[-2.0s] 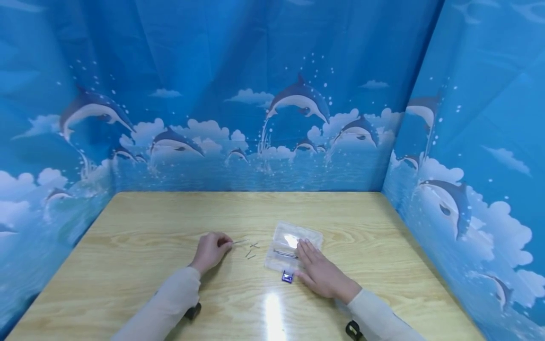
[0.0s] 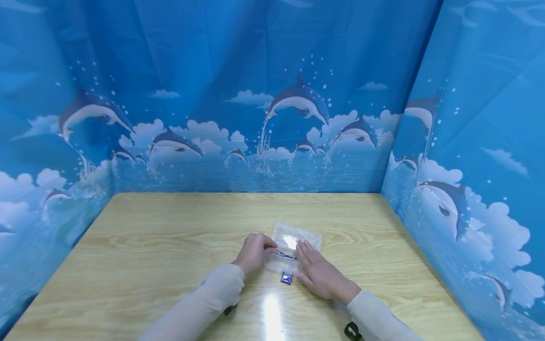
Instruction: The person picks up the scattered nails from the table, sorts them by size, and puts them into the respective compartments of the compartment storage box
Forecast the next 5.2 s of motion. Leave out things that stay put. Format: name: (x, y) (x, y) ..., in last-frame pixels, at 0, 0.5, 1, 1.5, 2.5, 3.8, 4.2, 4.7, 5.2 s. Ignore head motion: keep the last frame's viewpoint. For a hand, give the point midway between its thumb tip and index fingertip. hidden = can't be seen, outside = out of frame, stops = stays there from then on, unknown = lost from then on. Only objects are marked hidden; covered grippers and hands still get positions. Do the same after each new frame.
short metal nail: (251, 258) (251, 258) (251, 258) (251, 258) (251, 257) (267, 254) (275, 257) (275, 259) hidden
left hand: (276, 250) (269, 244) (246, 249) (245, 259) (245, 258) (264, 254) (272, 259) stops

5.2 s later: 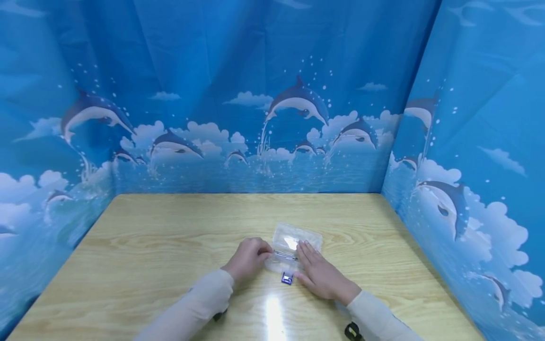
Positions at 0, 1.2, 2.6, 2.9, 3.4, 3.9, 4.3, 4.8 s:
short metal nail: (248, 253) (248, 253) (256, 249) (271, 252) (276, 259) (276, 261) stops
left hand: (271, 256) (247, 260) (254, 252) (267, 254) (273, 260) (273, 260) (272, 258) (255, 246)

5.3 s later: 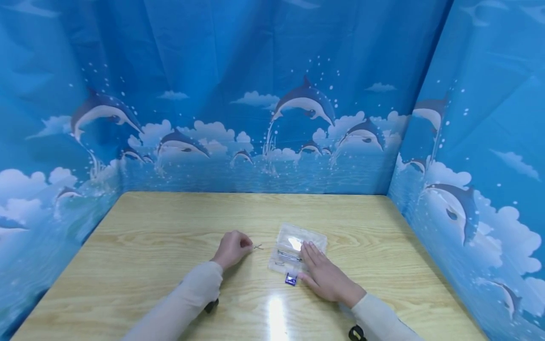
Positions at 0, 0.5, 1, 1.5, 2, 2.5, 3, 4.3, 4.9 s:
short metal nail: (258, 246) (258, 246) (258, 247) (259, 244) (269, 245) (279, 256) (280, 261) (279, 264) hidden
left hand: (252, 248) (256, 249) (255, 249) (257, 244) (267, 246) (276, 256) (278, 260) (266, 249) (254, 248)

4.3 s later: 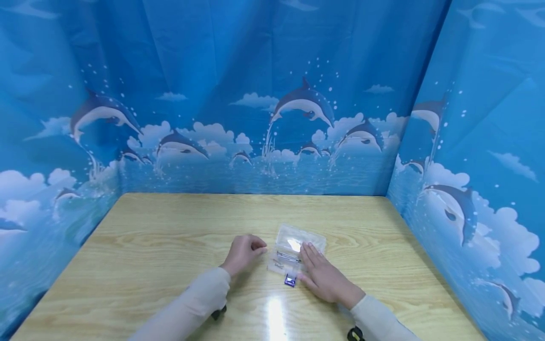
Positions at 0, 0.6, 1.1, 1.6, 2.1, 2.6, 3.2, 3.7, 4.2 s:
short metal nail: (258, 249) (258, 249) (258, 249) (256, 249) (255, 248) (268, 245) (280, 258) (282, 262) (282, 262)
left hand: (265, 250) (253, 249) (253, 249) (253, 249) (253, 248) (263, 246) (278, 260) stops

